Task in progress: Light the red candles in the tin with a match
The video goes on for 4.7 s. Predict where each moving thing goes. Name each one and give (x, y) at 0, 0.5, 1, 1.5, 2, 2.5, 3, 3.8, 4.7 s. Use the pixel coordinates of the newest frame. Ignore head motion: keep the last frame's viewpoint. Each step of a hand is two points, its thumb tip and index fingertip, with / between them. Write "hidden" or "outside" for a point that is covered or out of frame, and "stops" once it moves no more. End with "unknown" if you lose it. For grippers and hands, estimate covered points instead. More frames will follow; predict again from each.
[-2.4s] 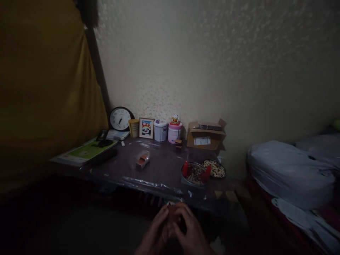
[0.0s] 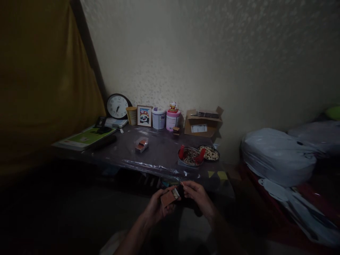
small brown matchbox: (169, 197) (169, 196) (165, 196) (166, 196) (166, 196) (168, 190) (170, 184) (171, 190) (149, 203)
wooden matchstick: (182, 183) (182, 185) (180, 187) (171, 194) (169, 193) (177, 179) (179, 177) (185, 189) (199, 164)
left hand: (168, 190)/(176, 187) (167, 189)/(174, 186) (166, 188)/(169, 188) (168, 186)/(168, 189) (168, 185)/(170, 191) (164, 188)/(168, 183) (166, 184)/(170, 182) (167, 188)/(169, 188) (145, 202)/(150, 198)
right hand: (184, 186)/(182, 184) (184, 187)/(183, 186) (180, 189)/(180, 189) (177, 196)/(172, 199) (173, 193)/(169, 196) (181, 180)/(179, 179) (186, 185)/(181, 183) (190, 197)/(185, 191) (206, 168)/(202, 168)

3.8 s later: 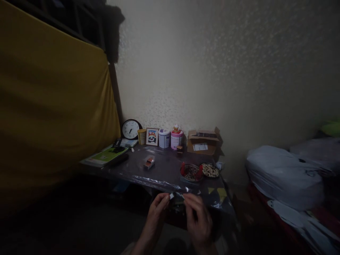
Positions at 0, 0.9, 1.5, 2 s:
small brown matchbox: (171, 198) (153, 213) stops
wooden matchstick: (181, 196) (195, 177) (192, 173) (189, 170)
left hand: (167, 196)/(169, 197) (150, 211)/(154, 209) (148, 220)/(150, 212) (150, 209)/(151, 212)
right hand: (185, 202)/(180, 197) (200, 181)/(197, 182) (196, 174)/(194, 175) (191, 171)/(191, 171)

